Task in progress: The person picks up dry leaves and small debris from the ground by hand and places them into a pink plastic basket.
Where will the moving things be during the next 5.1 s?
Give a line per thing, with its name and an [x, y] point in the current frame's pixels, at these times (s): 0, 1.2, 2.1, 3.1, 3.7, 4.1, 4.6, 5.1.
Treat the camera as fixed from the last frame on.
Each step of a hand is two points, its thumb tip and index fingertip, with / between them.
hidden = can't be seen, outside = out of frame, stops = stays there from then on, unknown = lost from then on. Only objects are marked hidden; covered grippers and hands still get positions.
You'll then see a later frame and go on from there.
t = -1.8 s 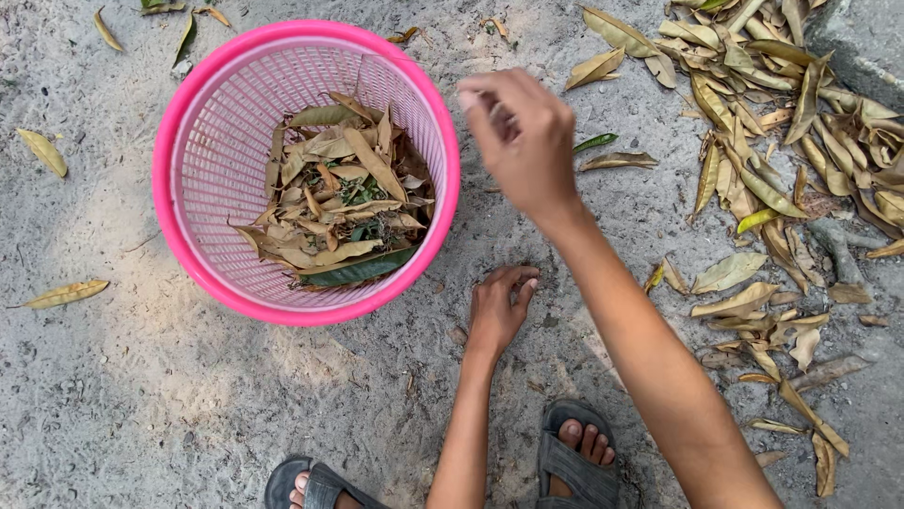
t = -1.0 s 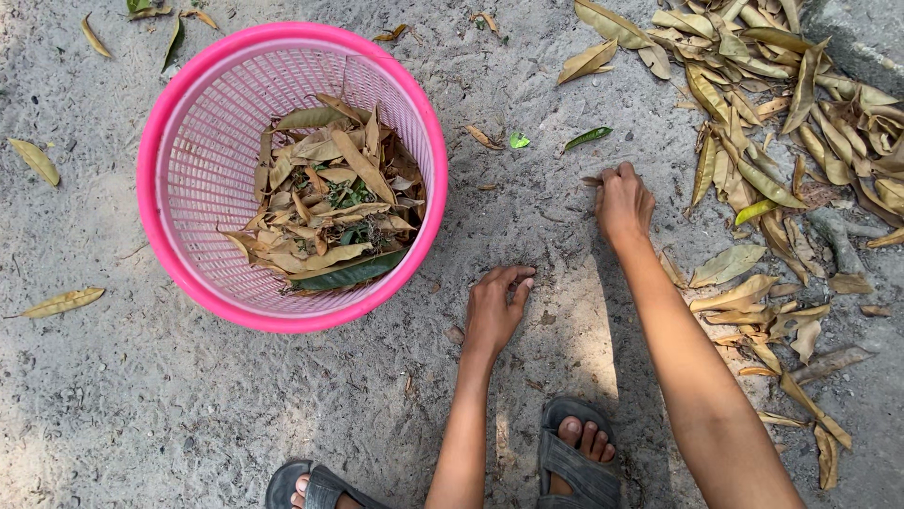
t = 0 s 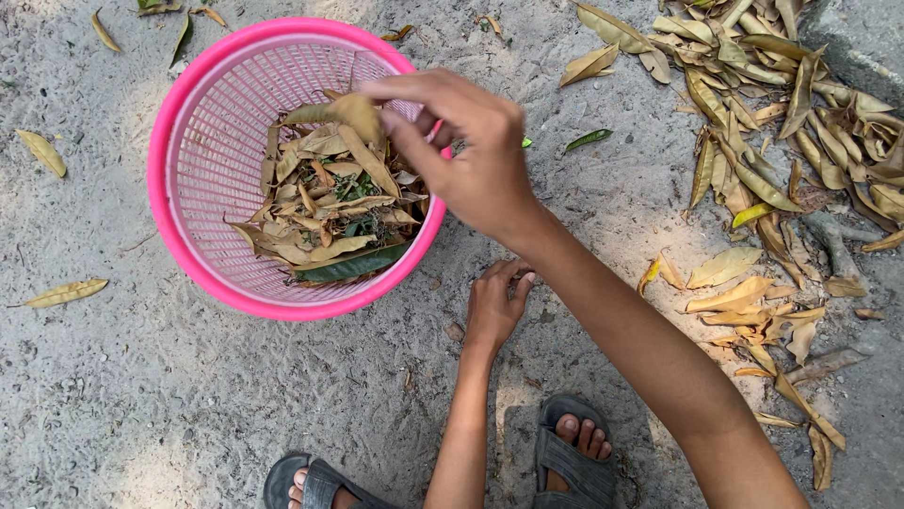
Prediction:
curled brown leaf: [356, 115] [295, 202] stops
small dark green leaf: [588, 139] [584, 144] [294, 171] hidden hidden hidden hidden hidden
small narrow orange-brown leaf: [483, 136] [483, 136] hidden [496, 108] [326, 91] [291, 201] stops
small tan leaf: [671, 273] [671, 273] [671, 273] [671, 273] [671, 273] [671, 273] [637, 266] [634, 269]
left hand: [531, 277]/[530, 264] [518, 278]/[518, 267] [519, 279]/[520, 268] [503, 271]/[503, 262] [515, 277]/[514, 266] [526, 283]/[528, 270] [585, 297]/[585, 282] [594, 299]/[596, 288]
right hand: [392, 113]/[374, 90] [597, 175]/[604, 167] [390, 158]/[385, 125] [501, 123]/[505, 120] [368, 108]/[361, 104] [492, 170]/[500, 189] [629, 283]/[638, 270] [633, 280]/[641, 264]

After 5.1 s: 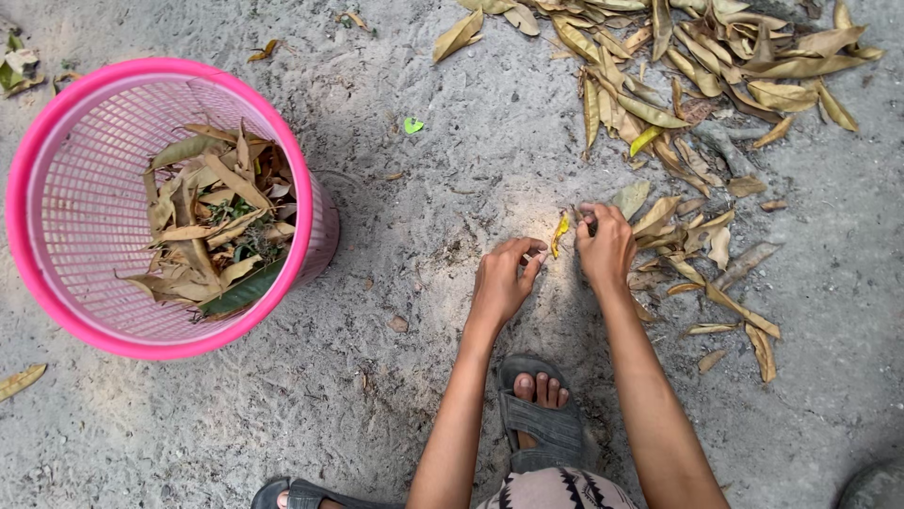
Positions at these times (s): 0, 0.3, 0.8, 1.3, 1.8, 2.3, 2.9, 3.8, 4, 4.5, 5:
small tan leaf: [581, 216] [542, 189] [159, 194] hidden hidden hidden hidden hidden hidden hidden hidden
broad pale green dry leaf: [630, 198] [630, 198] [630, 198] [445, 192] [465, 162] [246, 82] [200, 306] stops
narrow yellow leaf: [559, 233] [559, 233] [559, 233] [559, 233] [559, 233] [559, 233] [485, 208] [311, 148] [193, 179] [221, 255] [221, 255]
long folded tan leaf: [655, 216] [655, 216] [655, 216] [655, 216] [655, 216] [655, 216] [655, 216] [655, 216] [655, 216] [655, 216] [626, 225]
left hand: [542, 255]/[542, 244] [521, 253]/[519, 242] [471, 248]/[467, 231] [452, 246]/[451, 234] [441, 245]/[438, 235] [444, 243]/[441, 233] [461, 247]/[461, 235] [474, 250]/[469, 236] [480, 247]/[477, 234] [519, 253]/[517, 242] [551, 264]/[552, 255]
right hand: [584, 227]/[587, 210] [539, 186]/[550, 186] [205, 192]/[172, 161] [451, 167]/[455, 164] [477, 188]/[479, 183] [316, 107]/[315, 101] [548, 201]/[559, 201] [308, 156]/[317, 144] [208, 194]/[207, 151] [523, 213]/[526, 205] [613, 225]/[654, 214]

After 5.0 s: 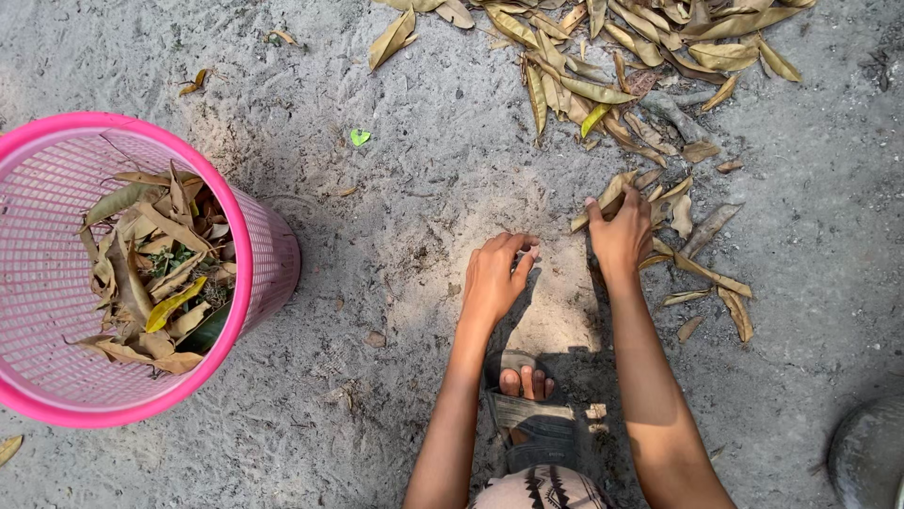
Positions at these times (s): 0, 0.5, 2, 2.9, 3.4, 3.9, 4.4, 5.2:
long folded tan leaf: [603, 201] [572, 219] [250, 140] [131, 319] stops
rolled golden-brown leaf: hidden hidden hidden hidden [610, 215] [604, 218] [470, 222] [398, 247]
left hand: [533, 252]/[533, 242] [533, 246]/[530, 238] [397, 242]/[412, 248] [529, 245]/[531, 238] [552, 253]/[551, 247] [545, 245]/[545, 237] [481, 220]/[479, 223] [413, 230]/[413, 251]
right hand: [590, 202]/[629, 185] [582, 210]/[601, 198] [330, 148]/[313, 125] [589, 234]/[593, 215] [619, 227]/[623, 211] [614, 235]/[619, 227] [499, 241]/[502, 228] [442, 262]/[442, 254]

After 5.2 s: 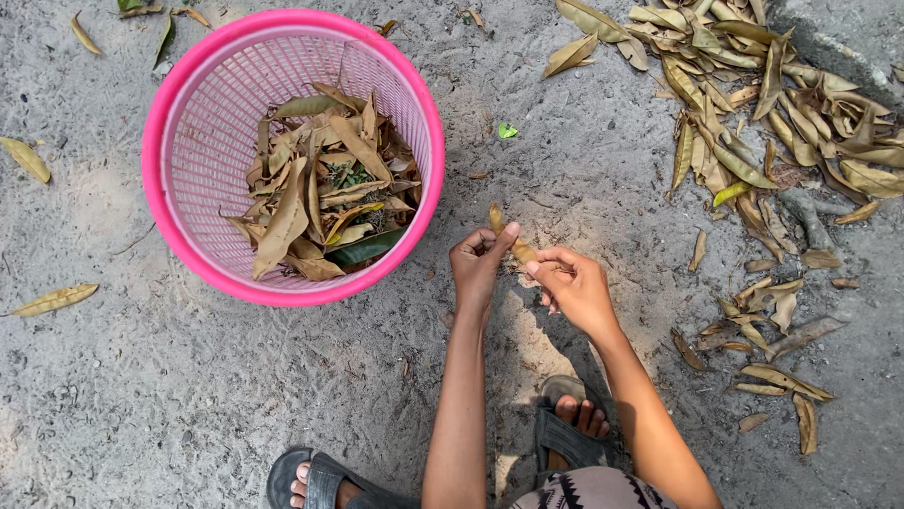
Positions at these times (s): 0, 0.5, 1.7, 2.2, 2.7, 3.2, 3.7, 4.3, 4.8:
rolled golden-brown leaf: [511, 240] [512, 248] [381, 182] stops
wide pointed tan leaf: hidden hidden [769, 286] [769, 286] [756, 286] [687, 237] [506, 125] [332, 140] [332, 140]
thin twisted brown leaf: hidden hidden hidden hidden hidden [690, 298] [690, 298] [690, 298] [676, 280]
left hand: [514, 229]/[506, 249] [504, 234]/[508, 240] [560, 251]/[560, 243] [641, 298]/[647, 289] [664, 309]/[669, 302] [627, 273]/[631, 265] [564, 249]/[569, 239] [563, 243]/[566, 235] [618, 274]/[621, 265]
right hand: [532, 268]/[531, 261] [536, 278]/[535, 274] [541, 212]/[553, 183] [707, 322]/[722, 310] [730, 316]/[739, 305] [714, 274]/[714, 266] [564, 159]/[562, 150] [528, 195]/[541, 158] [662, 299]/[680, 303]

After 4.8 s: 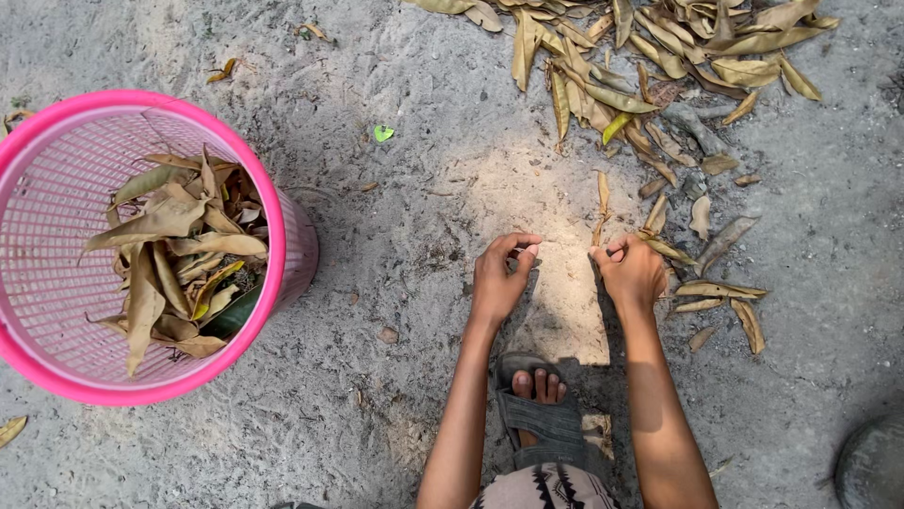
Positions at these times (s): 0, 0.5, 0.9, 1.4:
thin twisted brown leaf: [599, 233] [593, 249] [589, 226] [196, 193]
left hand: [534, 249]/[535, 238] [533, 246]/[535, 236] [528, 247]/[530, 237] [488, 235]/[490, 226]
right hand: [597, 253]/[614, 252] [602, 248]/[609, 248] [584, 250]/[588, 249] [258, 239]/[263, 232]

